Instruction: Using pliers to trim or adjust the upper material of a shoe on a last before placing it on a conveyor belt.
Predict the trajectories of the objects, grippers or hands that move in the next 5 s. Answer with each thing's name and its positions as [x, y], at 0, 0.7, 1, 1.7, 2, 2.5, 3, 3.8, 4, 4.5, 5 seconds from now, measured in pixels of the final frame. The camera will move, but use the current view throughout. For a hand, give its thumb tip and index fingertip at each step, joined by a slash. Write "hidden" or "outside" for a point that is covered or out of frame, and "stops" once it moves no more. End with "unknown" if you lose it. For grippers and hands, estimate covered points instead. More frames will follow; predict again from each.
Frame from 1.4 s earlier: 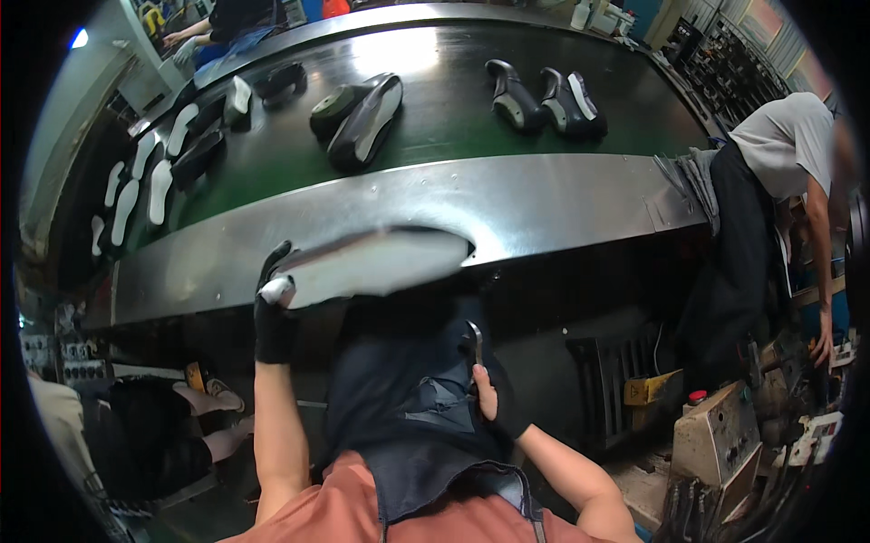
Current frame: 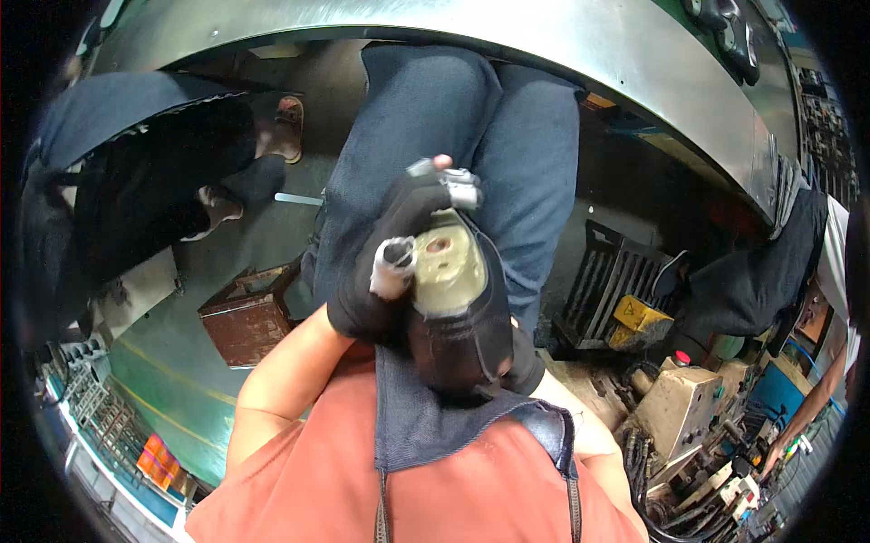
black shoe on a last with white insole: [458, 299] [478, 202] [494, 207] [471, 208] [491, 199] [497, 188] [497, 186] [488, 192] [499, 194] [505, 195] [487, 195]
metal lasting pliers: hidden [559, 175] [540, 208] [540, 219] [503, 264] [512, 281] [495, 264] [548, 215] [536, 195] [551, 199] [515, 214]
left hand: [402, 241]/[463, 191] [471, 192]/[462, 145] [454, 226]/[451, 184] [468, 199]/[457, 151] [427, 286]/[409, 232] [459, 258]/[446, 214] [479, 273]/[441, 197] [489, 170]/[461, 121] [492, 217]/[478, 148] [505, 169]/[479, 110] [475, 236]/[463, 186]
right hand: [471, 355]/[457, 329] [571, 197]/[545, 229] [559, 233]/[567, 246] [583, 269]/[617, 245] [515, 294]/[519, 303] [528, 303]/[532, 289] [523, 297]/[538, 287] [581, 244]/[586, 259] [563, 219]/[574, 235] [575, 223]/[590, 244] [536, 249]/[560, 238]

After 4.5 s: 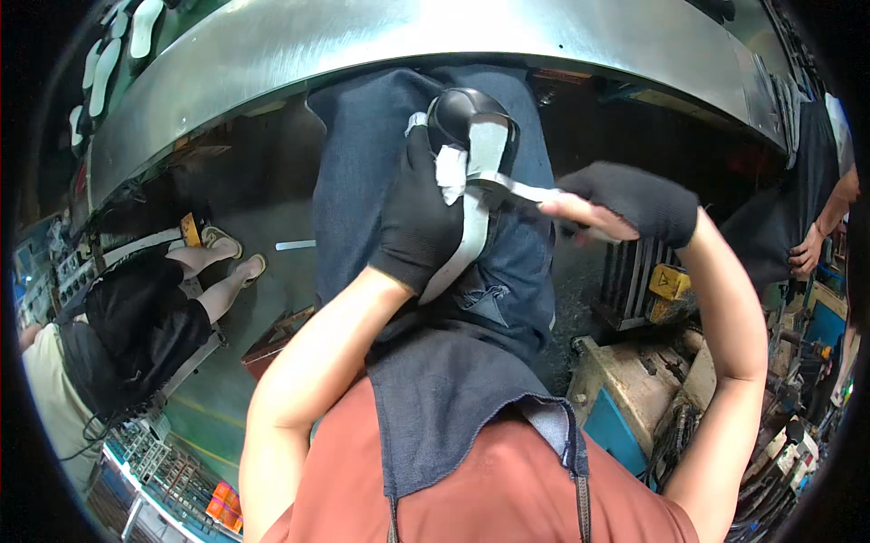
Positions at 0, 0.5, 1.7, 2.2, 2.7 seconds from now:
black shoe on a last with white insole: [469, 197] [452, 201] [484, 174] [439, 149] [445, 172]
metal lasting pliers: [517, 189] [474, 216] [495, 240] [488, 231] [458, 235]
left hand: [462, 171]/[419, 120] [451, 245]/[426, 199] [461, 262]/[420, 199] [453, 225]/[408, 178] [396, 173]/[417, 162]
right hand: [545, 208]/[574, 226] [502, 247]/[534, 228] [532, 263]/[543, 257] [516, 256]/[548, 242] [489, 263]/[507, 249]

